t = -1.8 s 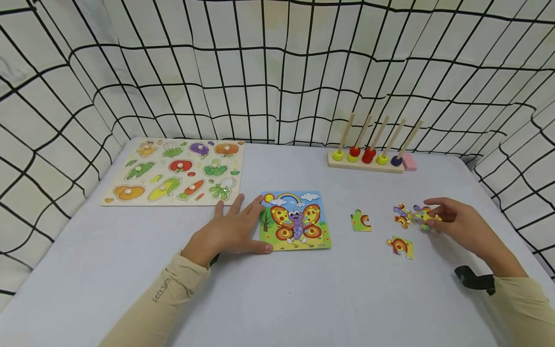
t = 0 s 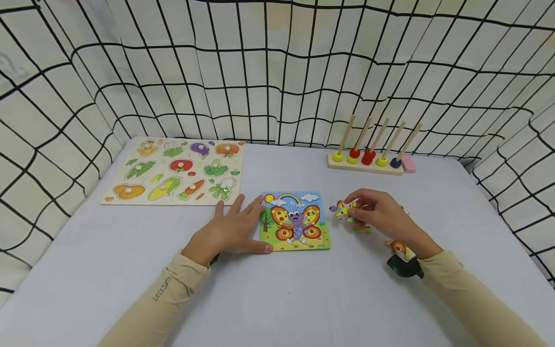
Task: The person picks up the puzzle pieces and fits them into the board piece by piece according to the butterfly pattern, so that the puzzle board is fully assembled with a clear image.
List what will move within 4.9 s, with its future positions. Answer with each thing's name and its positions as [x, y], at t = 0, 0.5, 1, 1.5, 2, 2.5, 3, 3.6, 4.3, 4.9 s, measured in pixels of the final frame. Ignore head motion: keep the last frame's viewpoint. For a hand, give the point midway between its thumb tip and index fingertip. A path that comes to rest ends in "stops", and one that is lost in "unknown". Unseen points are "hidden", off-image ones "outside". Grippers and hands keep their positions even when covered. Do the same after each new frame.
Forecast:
yellow spotted wing puzzle piece: [343, 209] [325, 211] [314, 211] [309, 213] stops
right hand: [335, 208] [317, 206] [306, 205] [301, 207] [300, 208] [301, 210] [300, 210] [308, 200] [345, 198] [358, 205]

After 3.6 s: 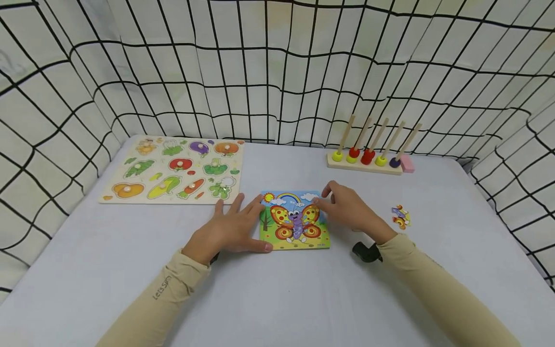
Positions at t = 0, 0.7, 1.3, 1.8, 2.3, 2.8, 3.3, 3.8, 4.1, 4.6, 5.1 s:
green corner puzzle piece: [361, 224] [361, 224] [361, 224] [361, 224] [361, 224] [362, 222] [363, 222] [361, 219] [359, 219] [358, 220] [337, 218]
right hand: [307, 200] [345, 197] [358, 205] [350, 212] [342, 218] [343, 222] [343, 222] [345, 214] [347, 213] [347, 210] [326, 207]

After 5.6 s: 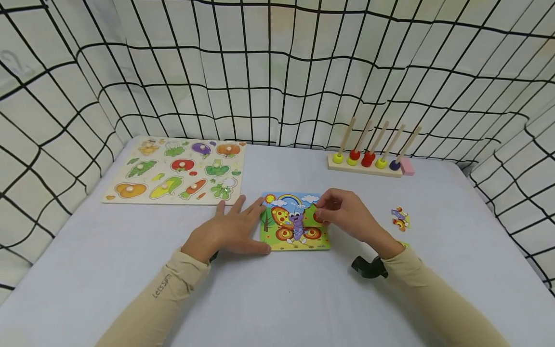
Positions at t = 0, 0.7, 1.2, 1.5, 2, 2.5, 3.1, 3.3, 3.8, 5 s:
green corner puzzle piece: [312, 218] [285, 226] [275, 231] stops
right hand: [306, 210] [280, 217] [269, 223] [267, 225] [267, 226] [269, 228] [267, 228] [267, 227] [286, 219] [345, 209]

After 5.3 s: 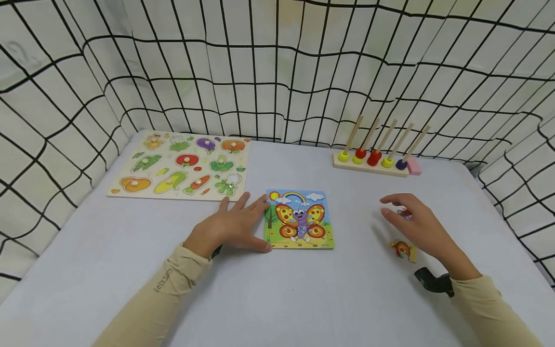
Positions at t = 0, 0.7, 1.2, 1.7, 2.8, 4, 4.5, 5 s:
right hand: [369, 206] [399, 204] [402, 205] [399, 205] [394, 210] [390, 224] [390, 224] [389, 218]

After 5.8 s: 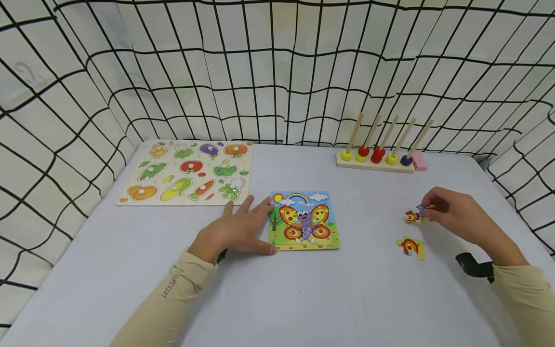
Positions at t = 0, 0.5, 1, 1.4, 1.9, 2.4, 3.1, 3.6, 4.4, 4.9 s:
purple butterfly body puzzle piece: [417, 215] [399, 213] [376, 214] [361, 215] [346, 218] [327, 222] [307, 227] [300, 229] stops
right hand: [408, 210] [390, 207] [371, 209] [357, 212] [341, 215] [325, 218] [305, 223] [299, 225] stops

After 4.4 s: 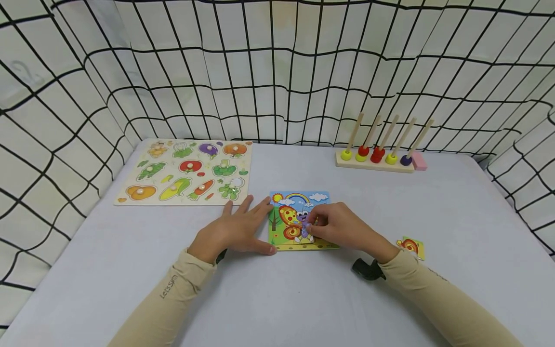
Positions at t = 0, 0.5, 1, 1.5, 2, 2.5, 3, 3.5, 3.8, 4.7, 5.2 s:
right hand: [297, 228] [297, 229] [298, 230] [313, 221] [342, 215] [367, 220] [380, 232] [392, 239] [390, 242] [389, 247] [389, 246]

